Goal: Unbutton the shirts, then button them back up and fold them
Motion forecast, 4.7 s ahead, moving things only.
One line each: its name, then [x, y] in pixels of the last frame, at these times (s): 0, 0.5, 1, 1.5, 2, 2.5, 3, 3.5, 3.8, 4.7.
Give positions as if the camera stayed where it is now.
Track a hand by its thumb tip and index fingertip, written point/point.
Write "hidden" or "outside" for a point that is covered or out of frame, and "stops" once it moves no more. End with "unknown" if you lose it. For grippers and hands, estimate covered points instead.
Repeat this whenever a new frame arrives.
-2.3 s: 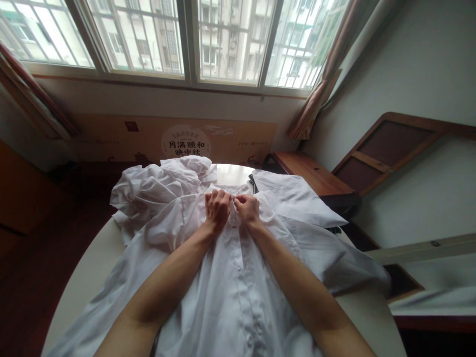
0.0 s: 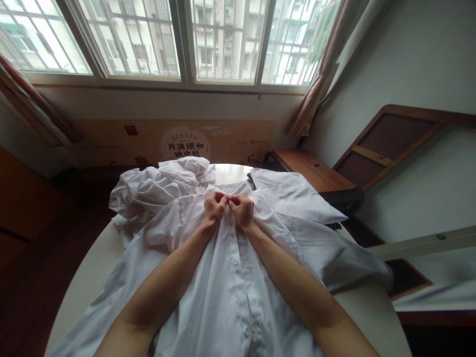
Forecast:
white button-up shirt: [234, 273] [233, 272] [234, 272] [234, 272] [234, 272] [235, 275] [238, 292] stops
left hand: [226, 196]/[226, 198] [228, 194]/[227, 195] [228, 195]/[228, 196] [229, 197]/[227, 197] [227, 198]/[225, 196] [227, 204]/[221, 193] [225, 228]/[224, 225] [229, 224]/[229, 224] [222, 220]/[222, 220] [230, 223]/[228, 224]
right hand: [229, 200]/[226, 200] [229, 198]/[229, 198] [230, 197]/[228, 198] [231, 200]/[228, 201] [230, 195]/[229, 198] [233, 203]/[242, 192] [232, 220]/[237, 217] [234, 222]/[235, 222] [237, 218]/[240, 219] [236, 225]/[233, 223]

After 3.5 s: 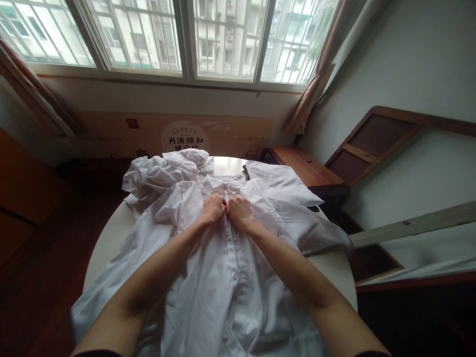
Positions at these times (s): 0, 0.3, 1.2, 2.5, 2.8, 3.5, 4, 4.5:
white button-up shirt: [229, 258] [228, 258] [229, 256] [230, 256] [230, 256] [230, 256] [231, 257] [220, 245]
left hand: [225, 206]/[225, 206] [219, 202]/[219, 202] [226, 204]/[224, 205] [224, 205]/[225, 206] [224, 202]/[225, 208] [224, 205]/[226, 205] [182, 189]/[179, 188] [158, 149]/[152, 147]
right hand: [229, 204]/[230, 204] [232, 200]/[235, 202] [230, 206]/[228, 204] [228, 204]/[227, 199] [226, 204]/[228, 199] [228, 203]/[235, 198] [260, 193]/[264, 193] [290, 163]/[293, 165]

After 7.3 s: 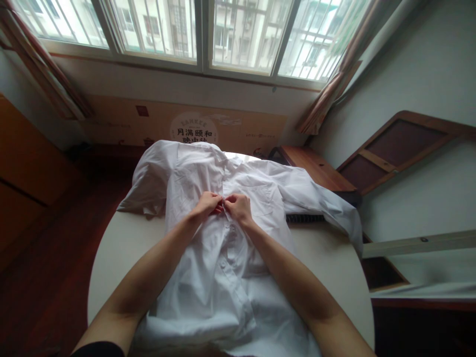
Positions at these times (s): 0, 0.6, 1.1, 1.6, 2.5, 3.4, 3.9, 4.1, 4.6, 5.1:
left hand: [225, 199]/[225, 203] [227, 198]/[225, 202] [226, 197]/[225, 200] [225, 198]/[225, 201] [223, 244]/[220, 236] [229, 226]/[227, 225] [229, 226]/[228, 228] [228, 227]/[228, 228] [230, 226]/[228, 228] [231, 228]/[227, 233]
right hand: [226, 201]/[224, 203] [225, 199]/[227, 202] [226, 199]/[227, 204] [228, 199]/[227, 200] [235, 238]/[239, 238] [237, 227]/[237, 230] [236, 228]/[233, 225] stops

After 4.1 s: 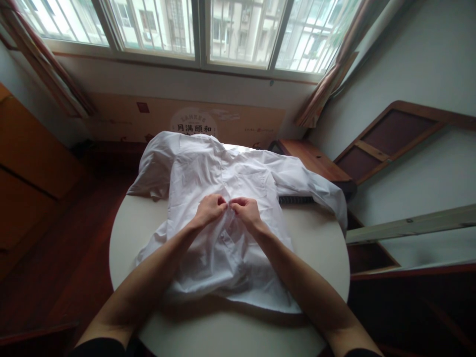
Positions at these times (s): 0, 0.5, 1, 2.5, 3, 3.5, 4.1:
left hand: [225, 205]/[226, 207] [227, 204]/[225, 207] [227, 205]/[225, 210] [226, 205]/[230, 208] [218, 200]/[214, 199] [179, 197]/[173, 200] [208, 247]/[212, 222]
right hand: [233, 205]/[229, 203] [232, 204]/[231, 199] [230, 203]/[229, 201] [234, 206]/[231, 202] [246, 195]/[251, 193] [273, 198]/[276, 199] [257, 223]/[257, 202]

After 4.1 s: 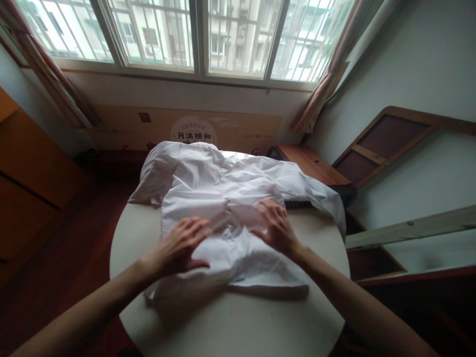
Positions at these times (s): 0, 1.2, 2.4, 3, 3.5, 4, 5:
left hand: [207, 254]/[211, 228] [220, 250]/[212, 237] [228, 232]/[227, 235] [232, 232]/[226, 234] [230, 228]/[226, 231] stops
right hand: [255, 228]/[255, 208] [234, 250]/[234, 249] [233, 231]/[228, 231] [229, 231]/[227, 234] [230, 236]/[227, 239] stops

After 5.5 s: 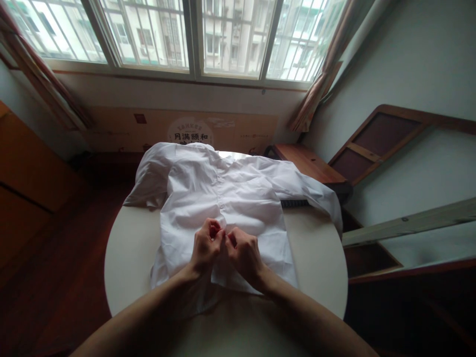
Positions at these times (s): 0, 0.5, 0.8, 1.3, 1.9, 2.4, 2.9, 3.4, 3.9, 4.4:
white button-up shirt: [221, 208] [221, 209] [220, 209] [220, 208] [220, 209] [221, 210] [219, 218] [220, 210] [220, 208] [229, 202]
left hand: [224, 231]/[220, 231] [224, 236]/[223, 236] [224, 234]/[223, 236] [225, 229]/[220, 232] [225, 230]/[221, 233] [222, 262]/[224, 243] [179, 328]/[200, 269] [166, 168]/[159, 165] [157, 157]/[152, 158] [156, 142]/[148, 143]
right hand: [228, 236]/[229, 244] [232, 239]/[231, 248] [232, 238]/[231, 245] [230, 236]/[230, 245] [230, 235]/[230, 243] [238, 246]/[238, 231] [275, 294]/[260, 254] [267, 167]/[274, 161] [284, 165]/[286, 165] [281, 162]/[289, 157]

